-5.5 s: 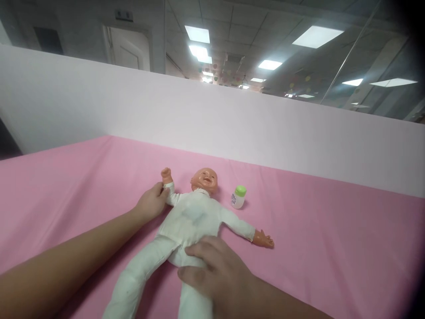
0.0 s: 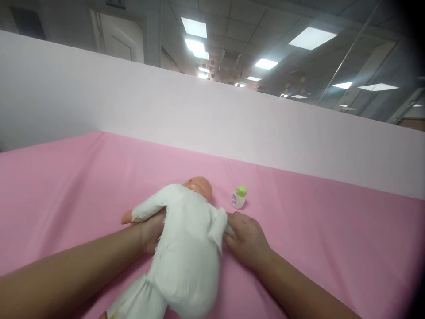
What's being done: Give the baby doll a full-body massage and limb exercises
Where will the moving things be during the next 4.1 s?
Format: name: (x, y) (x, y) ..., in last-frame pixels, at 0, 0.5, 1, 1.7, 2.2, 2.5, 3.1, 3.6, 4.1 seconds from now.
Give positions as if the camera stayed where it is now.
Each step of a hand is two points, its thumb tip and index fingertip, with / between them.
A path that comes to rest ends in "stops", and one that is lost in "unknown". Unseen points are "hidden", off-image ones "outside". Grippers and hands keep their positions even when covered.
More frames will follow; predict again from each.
baby doll with white cloth body: (189, 232) (213, 231) (200, 214) (199, 210) (203, 201) (203, 202) (205, 203) (205, 215) (205, 213)
right hand: (225, 230)/(223, 229) (233, 224)/(233, 227) (232, 217)/(227, 203) (231, 229)/(223, 226) (209, 246)/(215, 208) (206, 251)/(216, 207) (219, 236)/(221, 211) (218, 259)/(214, 253) (214, 262)/(205, 251)

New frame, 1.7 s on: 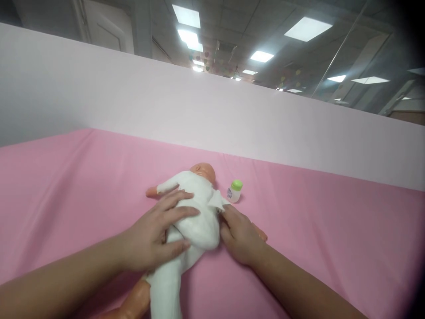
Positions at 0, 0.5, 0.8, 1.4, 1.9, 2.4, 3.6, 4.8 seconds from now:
baby doll with white cloth body: (193, 206) (197, 196) (197, 197) (199, 198) (199, 210) (198, 208) (200, 215) (196, 229)
left hand: (187, 242)/(198, 212) (186, 236)/(189, 197) (183, 250)/(192, 200) (185, 230)/(191, 205) (191, 234)/(195, 213) (184, 254)/(193, 248) (192, 238)/(200, 228) (193, 232)/(201, 212)
right hand: (226, 223)/(218, 220) (204, 240)/(210, 203) (201, 245)/(210, 202) (214, 230)/(215, 205) (212, 253)/(209, 247) (208, 256)/(199, 246) (206, 248)/(199, 228) (203, 243)/(200, 216)

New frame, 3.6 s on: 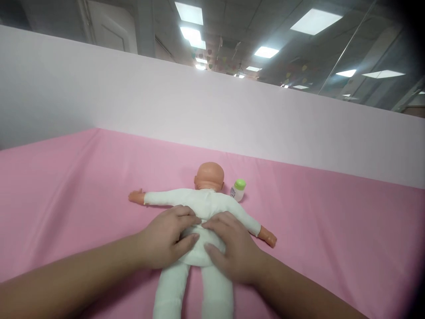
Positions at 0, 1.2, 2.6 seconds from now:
baby doll with white cloth body: (203, 217) (199, 231) (198, 232)
left hand: (195, 239)/(203, 230) (196, 234)/(204, 214) (182, 208)/(166, 223)
right hand: (209, 250)/(202, 230) (206, 244)/(203, 218) (221, 221)/(216, 206)

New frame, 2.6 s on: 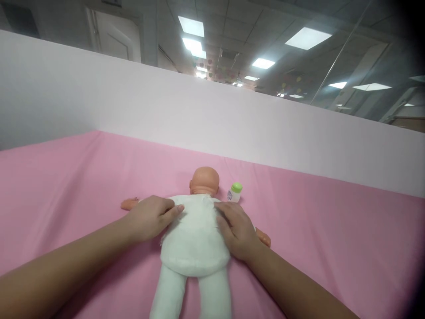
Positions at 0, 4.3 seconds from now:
baby doll with white cloth body: (197, 229) (199, 259)
left hand: (182, 206)/(166, 221) (204, 243)/(212, 245)
right hand: (218, 220)/(214, 205) (229, 266)/(214, 259)

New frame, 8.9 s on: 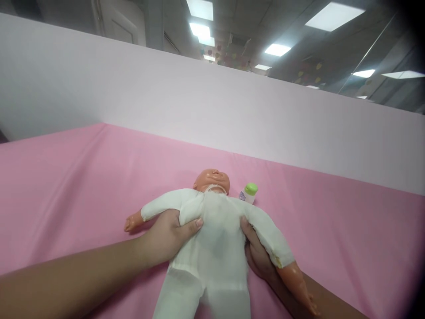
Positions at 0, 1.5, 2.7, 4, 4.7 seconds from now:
baby doll with white cloth body: (215, 241) (209, 228) (206, 230) (204, 225) (203, 226)
left hand: (205, 222)/(201, 232) (192, 209)/(173, 223) (209, 172)/(206, 163) (208, 169)/(205, 163) (210, 173)/(205, 166)
right hand: (244, 212)/(228, 206) (241, 230)/(242, 244) (213, 172)/(216, 165) (217, 170)/(216, 166) (210, 174)/(217, 168)

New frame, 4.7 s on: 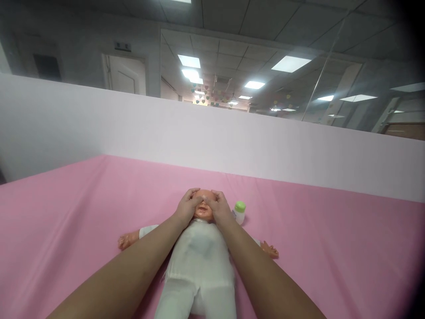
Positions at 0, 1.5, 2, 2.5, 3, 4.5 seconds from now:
baby doll with white cloth body: (201, 250) (199, 247) (200, 251) (200, 249) (199, 251) (205, 237)
right hand: (204, 197)/(211, 191) (211, 198)/(211, 189) (210, 193)/(210, 190) (206, 199)/(210, 190) (210, 194)/(209, 190) (206, 212)/(219, 199)

